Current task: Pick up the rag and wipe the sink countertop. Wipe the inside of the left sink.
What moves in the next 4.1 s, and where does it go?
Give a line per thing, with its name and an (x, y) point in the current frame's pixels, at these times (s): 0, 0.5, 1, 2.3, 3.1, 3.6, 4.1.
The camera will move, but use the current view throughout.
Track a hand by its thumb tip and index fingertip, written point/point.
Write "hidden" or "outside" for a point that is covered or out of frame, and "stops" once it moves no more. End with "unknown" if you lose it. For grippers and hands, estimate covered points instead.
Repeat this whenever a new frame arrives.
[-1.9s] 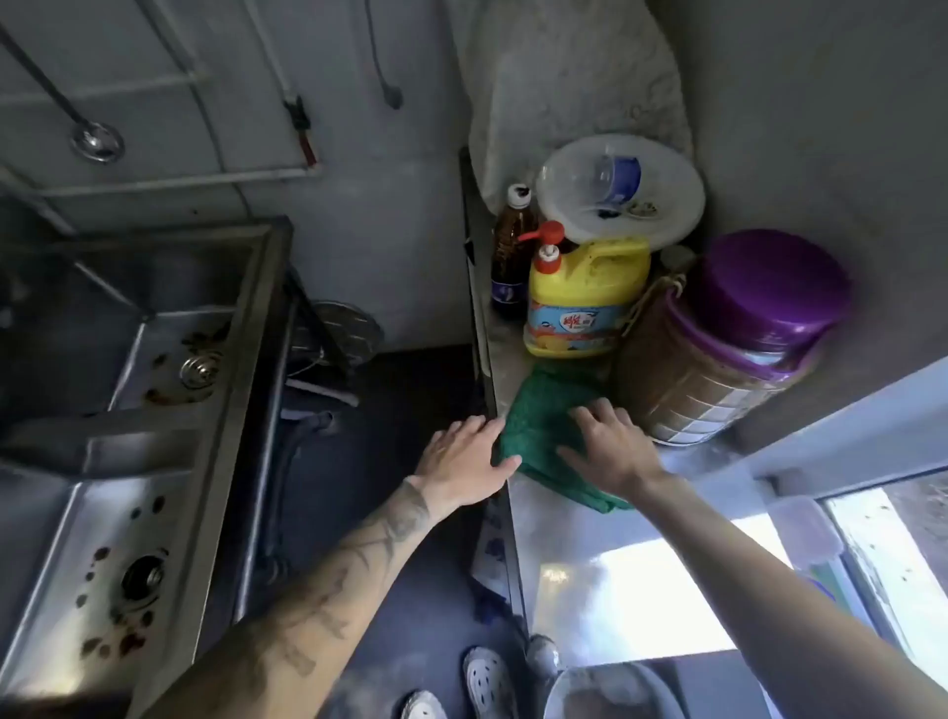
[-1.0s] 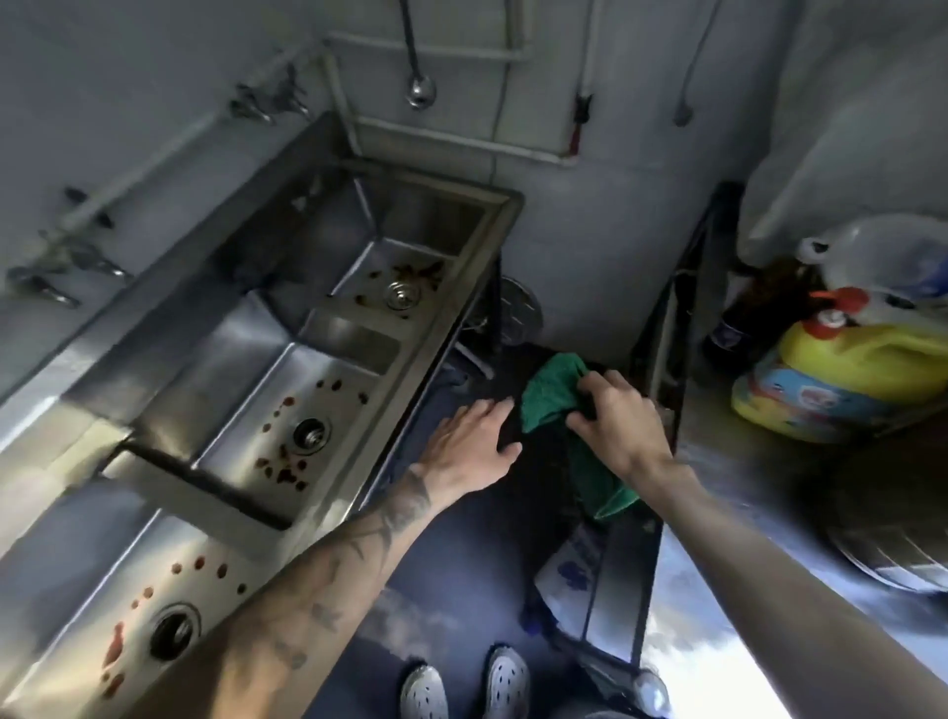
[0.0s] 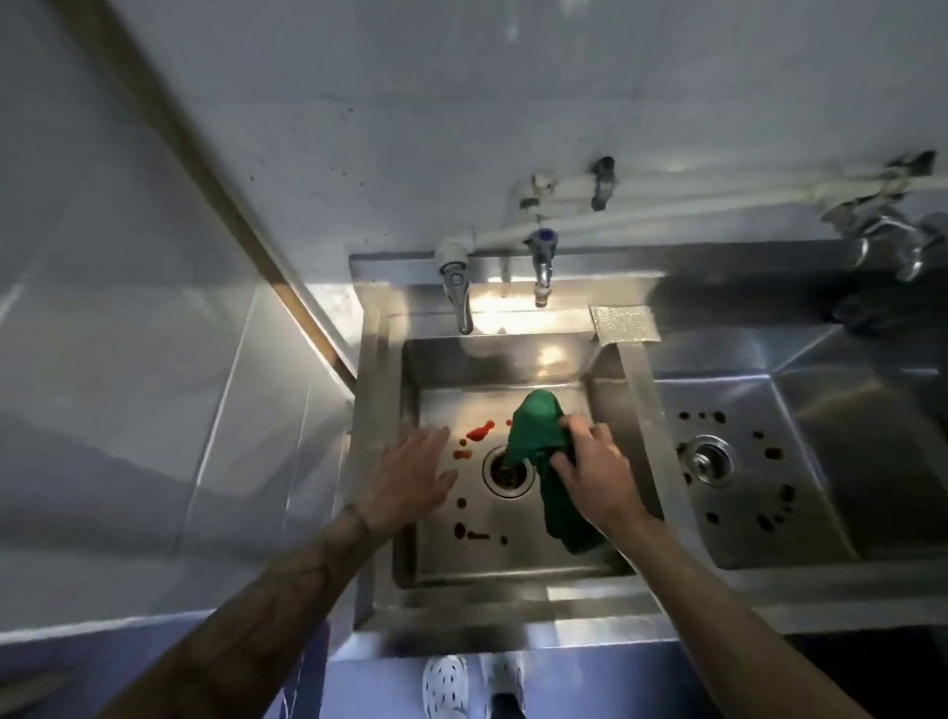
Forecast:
green rag: (548, 460) (449, 434) (441, 431) (451, 415) (452, 427) (459, 425) (451, 406)
left hand: (459, 469)/(455, 433) (410, 432)/(401, 407) (407, 430)/(396, 406) stops
right hand: (557, 451)/(559, 431) (455, 414)/(454, 403) (437, 421)/(440, 397) (444, 413)/(460, 410) (444, 425)/(459, 418) (454, 422)/(467, 413) (450, 402)/(466, 401)

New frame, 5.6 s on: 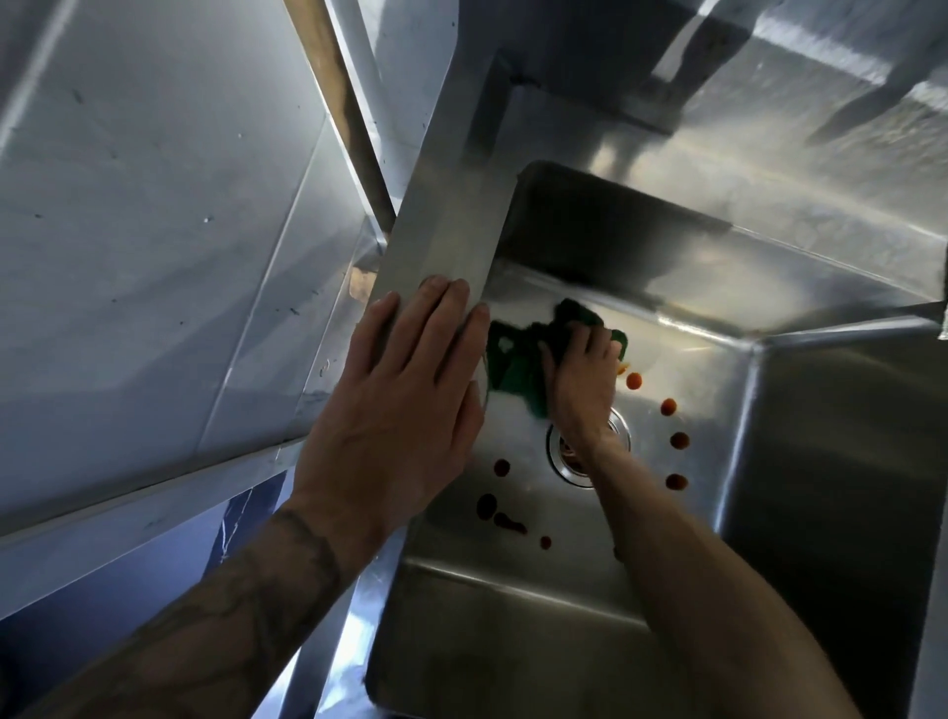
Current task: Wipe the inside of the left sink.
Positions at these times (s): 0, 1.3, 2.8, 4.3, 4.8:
green rag: (545, 351) (518, 363) (511, 401) (479, 466) (487, 437)
right hand: (545, 344)/(568, 337) (504, 365)/(533, 357) (505, 393)/(528, 380) (480, 462)/(497, 435) (479, 429)/(507, 410)

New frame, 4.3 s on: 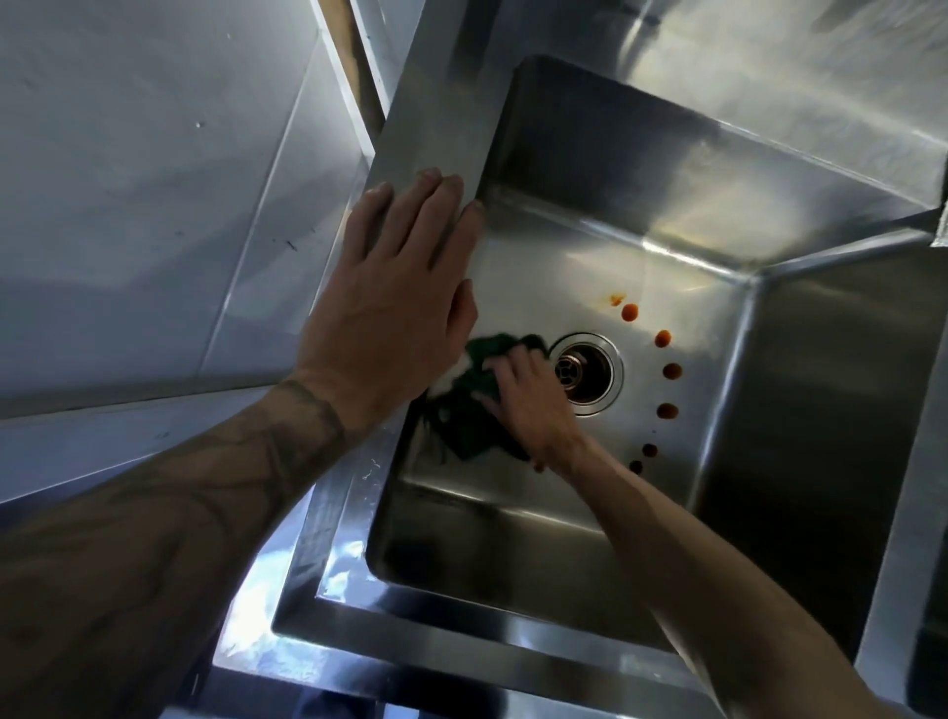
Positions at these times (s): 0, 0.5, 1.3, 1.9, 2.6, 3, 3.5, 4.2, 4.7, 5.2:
green rag: (477, 393) (485, 365) (485, 400) (488, 393) (495, 429) (493, 421) (514, 474) (515, 471) (551, 475) (576, 442)
left hand: (458, 269)/(458, 196) (458, 271)/(458, 197) (458, 271)/(458, 197) (467, 270)/(461, 197) (445, 399)/(410, 311) (449, 400)/(414, 311) stops
right hand: (479, 389)/(495, 365) (477, 356)/(505, 340) (479, 392)/(498, 367) (485, 385)/(508, 365) (488, 432)/(515, 405) (484, 422)/(510, 397) (516, 485)/(518, 446) (516, 474)/(527, 439) (555, 479)/(556, 443) (576, 438)/(595, 415)

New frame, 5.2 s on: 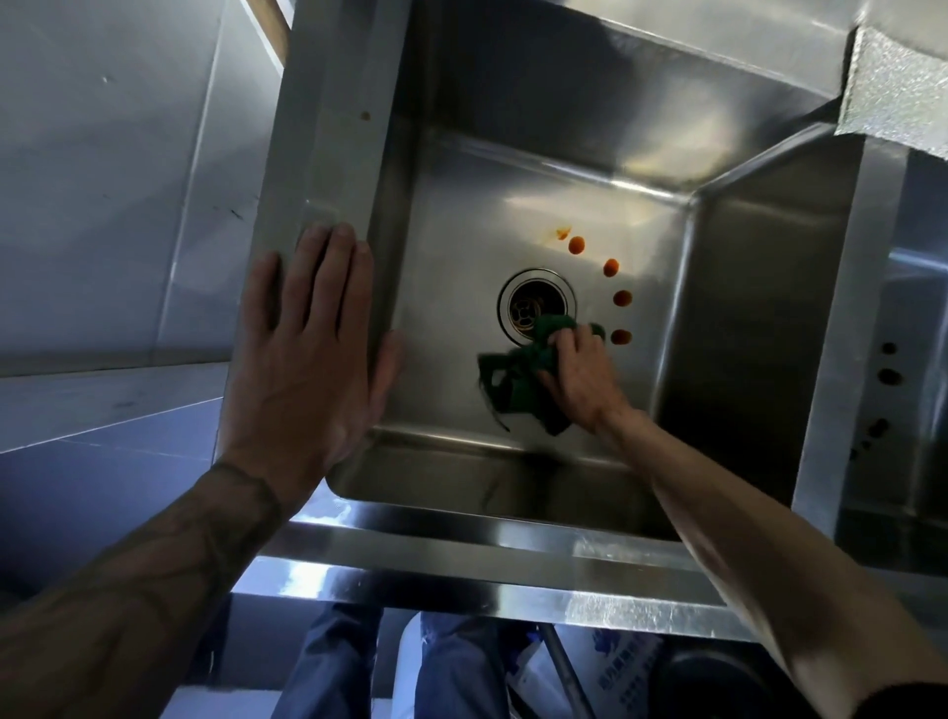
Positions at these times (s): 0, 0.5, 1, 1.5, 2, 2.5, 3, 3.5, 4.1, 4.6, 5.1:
green rag: (536, 374) (550, 380) (545, 420) (568, 386) (593, 359) (587, 352) (581, 362) (607, 312) (568, 333) (605, 302) (603, 270)
right hand: (536, 369)/(552, 346) (548, 383)/(564, 355) (544, 428)/(551, 398) (573, 379)/(587, 358) (598, 353)/(623, 346) (588, 351)/(609, 342) (591, 361)/(605, 342) (625, 311)/(645, 297) (576, 337)/(590, 315) (620, 297)/(641, 281) (615, 269)/(637, 260)

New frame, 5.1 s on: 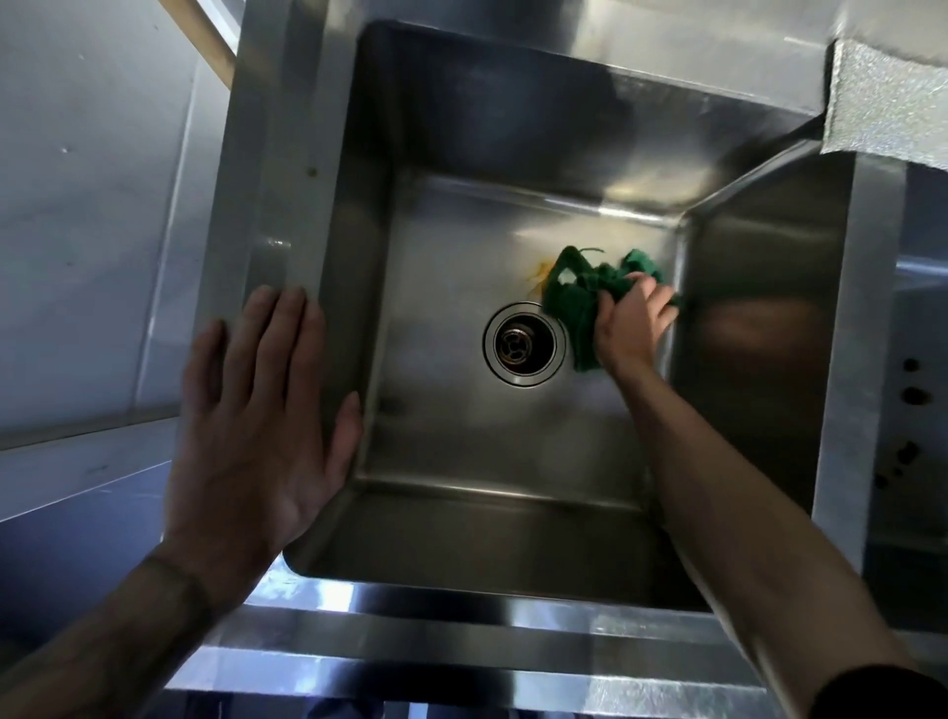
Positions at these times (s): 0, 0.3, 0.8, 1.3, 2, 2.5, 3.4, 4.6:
green rag: (592, 299) (606, 297) (563, 289) (529, 297) (454, 302) (587, 309) (565, 371) (386, 169)
left hand: (342, 386)/(290, 306) (344, 386)/(292, 306) (344, 386)/(293, 306) (345, 387)/(292, 305) (344, 386)/(291, 305) (344, 386)/(289, 304) (339, 382)/(292, 307) (303, 322)/(285, 265)
right hand: (605, 298)/(627, 287) (623, 295)/(646, 284) (573, 286)/(598, 275) (546, 290)/(554, 267) (455, 305)/(474, 282) (598, 316)/(627, 318) (550, 385)/(583, 363) (381, 128)/(398, 144)

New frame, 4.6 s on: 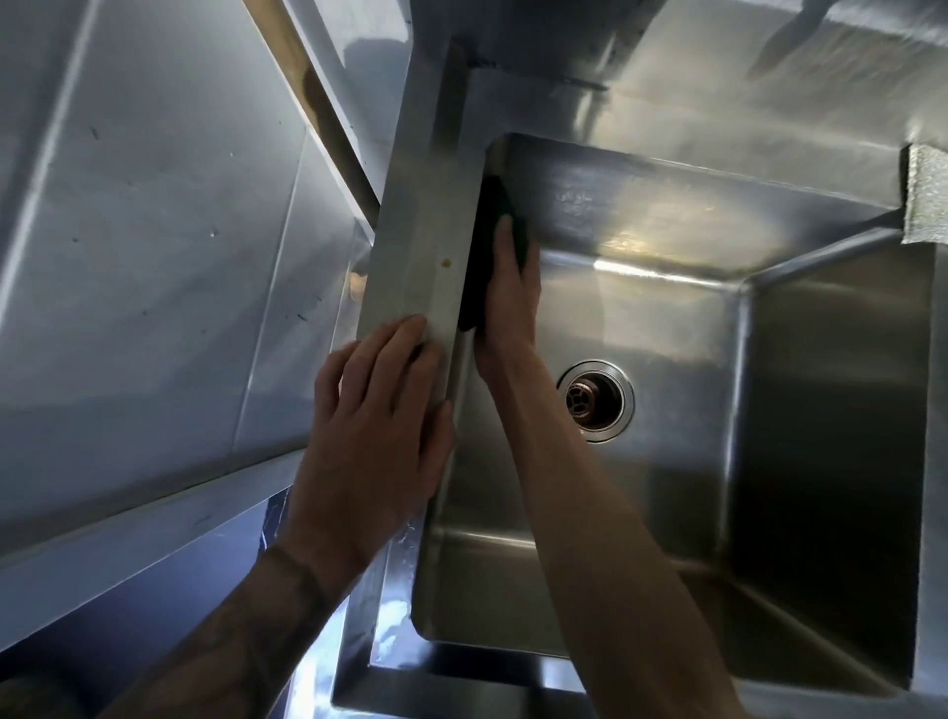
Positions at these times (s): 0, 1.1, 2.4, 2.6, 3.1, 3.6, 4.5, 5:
green rag: (489, 249) (501, 240) (472, 333) (475, 342) (467, 369) (455, 409) (451, 457) (443, 522)
left hand: (433, 396)/(418, 344) (438, 396)/(422, 346) (422, 381)/(416, 345) (422, 379)/(418, 346) (424, 380)/(415, 344) (415, 383)/(417, 345) stops
right hand: (495, 218)/(495, 225) (481, 234)/(495, 222) (461, 320)/(469, 325) (468, 335)/(476, 321) (459, 361)/(472, 338) (453, 390)/(452, 376) (446, 443)/(443, 426) (437, 489)/(435, 476)

